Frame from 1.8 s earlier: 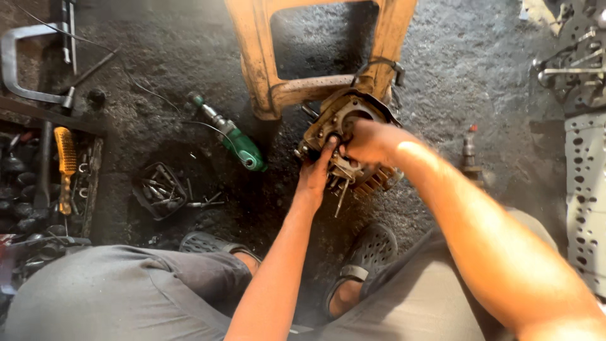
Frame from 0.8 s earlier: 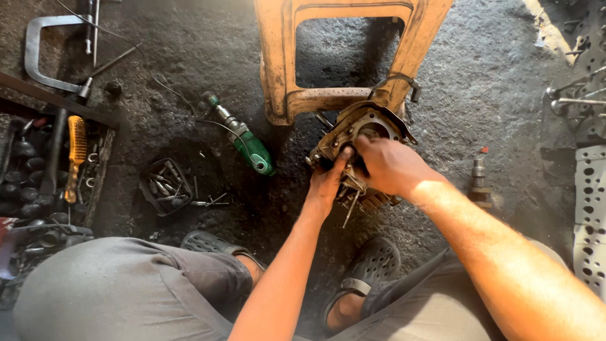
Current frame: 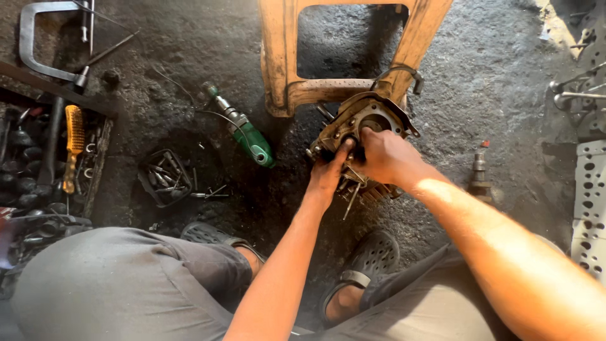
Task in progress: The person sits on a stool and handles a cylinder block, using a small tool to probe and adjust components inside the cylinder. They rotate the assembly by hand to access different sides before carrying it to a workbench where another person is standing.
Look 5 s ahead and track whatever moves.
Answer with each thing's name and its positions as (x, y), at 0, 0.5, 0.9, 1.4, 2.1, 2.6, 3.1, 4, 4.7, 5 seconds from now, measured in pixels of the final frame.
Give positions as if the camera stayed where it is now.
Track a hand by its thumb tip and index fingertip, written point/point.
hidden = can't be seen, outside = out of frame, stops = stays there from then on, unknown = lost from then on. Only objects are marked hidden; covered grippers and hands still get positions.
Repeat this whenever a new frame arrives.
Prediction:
right hand: (354, 160)/(369, 144) (359, 167)/(365, 142) (365, 161)/(348, 149) (367, 161)/(350, 143) (362, 165)/(360, 144) (361, 163)/(363, 143) (362, 162)/(358, 144) (369, 166)/(365, 141) (353, 166)/(356, 141) (358, 167)/(362, 143)

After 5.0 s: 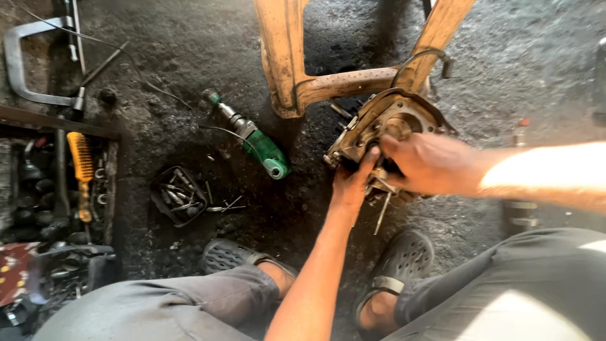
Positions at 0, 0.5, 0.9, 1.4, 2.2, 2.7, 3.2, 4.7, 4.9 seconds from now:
finned metal cylinder block: (390, 144) (389, 142) (389, 144) (389, 142) (389, 138) (389, 143) (389, 148) (393, 158) (390, 154)
left hand: (375, 153)/(360, 154) (372, 155)/(357, 156) (375, 156)/(362, 156) (373, 151)/(361, 152) (377, 140)/(371, 143) (380, 142)/(361, 143) (381, 141)/(358, 153) (375, 147)/(350, 151) (375, 143)/(327, 157)
right hand: (389, 179)/(390, 149) (399, 183)/(380, 152) (387, 176)/(394, 154) (385, 171)/(387, 164) (393, 169)/(394, 166) (387, 168)/(392, 166) (438, 52)/(458, 38) (404, 145)/(419, 134) (442, 71)/(466, 58)

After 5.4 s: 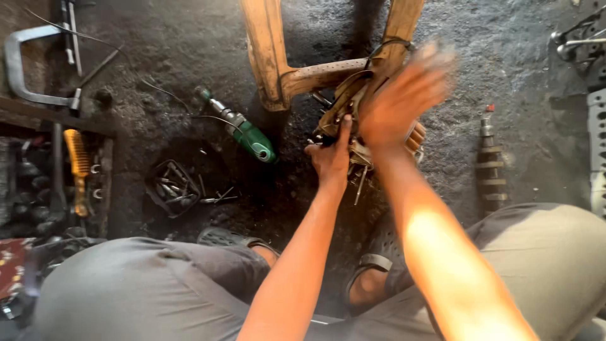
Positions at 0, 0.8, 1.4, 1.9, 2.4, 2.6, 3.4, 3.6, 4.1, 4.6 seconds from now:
left hand: (350, 120)/(304, 150) (351, 123)/(309, 149) (348, 124)/(322, 149) (345, 129)/(314, 150) (345, 130)/(318, 146) (345, 131)/(317, 146) (342, 133)/(329, 136) (339, 136)/(332, 133) (341, 133)/(333, 136) (341, 133)/(320, 145)
right hand: (402, 72)/(437, 52) (396, 70)/(412, 52) (374, 151)/(371, 135) (373, 143)/(372, 131) (367, 136)/(360, 129) (373, 136)/(365, 131) (358, 137)/(354, 126) (356, 140)/(347, 128) (346, 136)/(354, 120) (349, 136)/(356, 122)

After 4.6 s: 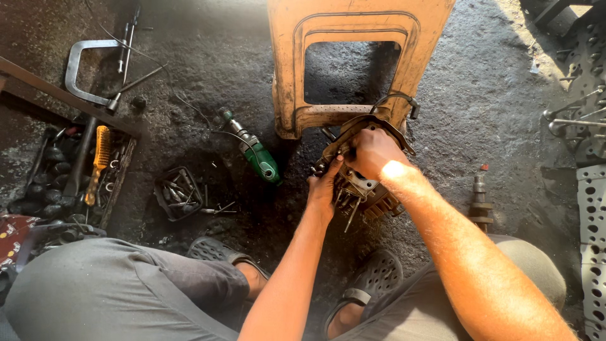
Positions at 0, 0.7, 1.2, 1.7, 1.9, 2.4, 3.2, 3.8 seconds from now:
steel engine valve: hidden (345, 124) (262, 217) hidden hidden hidden hidden hidden
left hand: (343, 160)/(324, 170) (339, 153)/(323, 143) (272, 198)/(260, 199) (247, 126)/(238, 129) (330, 179)/(317, 197) (345, 178)/(348, 195) (337, 155)/(340, 169) (350, 161)/(334, 169)
right hand: (349, 162)/(357, 152) (372, 113)/(364, 119) (346, 169)/(356, 149) (357, 180)/(357, 151) (361, 181)/(363, 157) (362, 180)/(374, 170) (364, 178)/(358, 154) (360, 177)/(363, 161)

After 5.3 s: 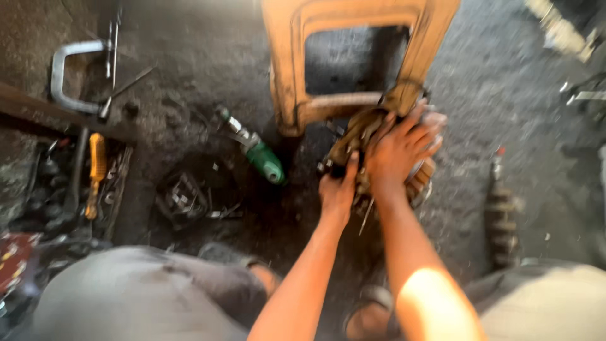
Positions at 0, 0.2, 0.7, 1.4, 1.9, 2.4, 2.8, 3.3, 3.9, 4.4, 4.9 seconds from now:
left hand: (356, 154)/(347, 156) (356, 157)/(350, 168) (356, 159)/(339, 168) (355, 158)/(348, 171) (354, 159)/(345, 174) (353, 159)/(363, 178) (354, 158)/(354, 175) (355, 160)/(342, 168) (355, 160)/(359, 173) (356, 162)/(346, 165) (356, 161)/(344, 166)
right hand: (391, 115)/(426, 102) (408, 116)/(437, 109) (431, 129)/(429, 128) (416, 110)/(395, 126) (396, 128)/(383, 140) (384, 158)/(380, 148) (380, 183)/(371, 161) (372, 184)/(374, 166) (378, 183)/(374, 163) (374, 180)/(379, 167) (387, 188)/(367, 162)

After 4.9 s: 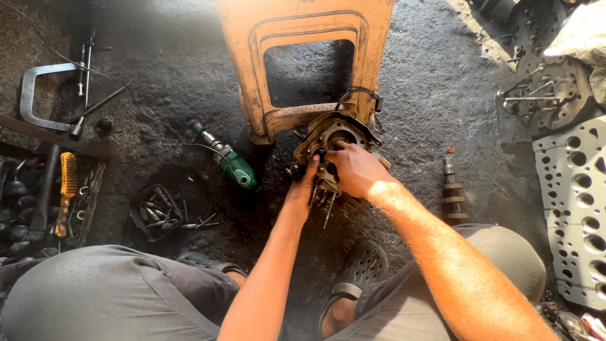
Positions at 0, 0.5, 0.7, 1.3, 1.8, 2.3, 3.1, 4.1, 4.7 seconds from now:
right hand: (344, 180)/(326, 158) (342, 179)/(326, 159) (348, 176)/(327, 161) (344, 174)/(325, 155) (346, 179)/(331, 155) (332, 171)/(341, 162) (333, 180)/(323, 151) (343, 180)/(322, 155) (326, 177)/(323, 145)

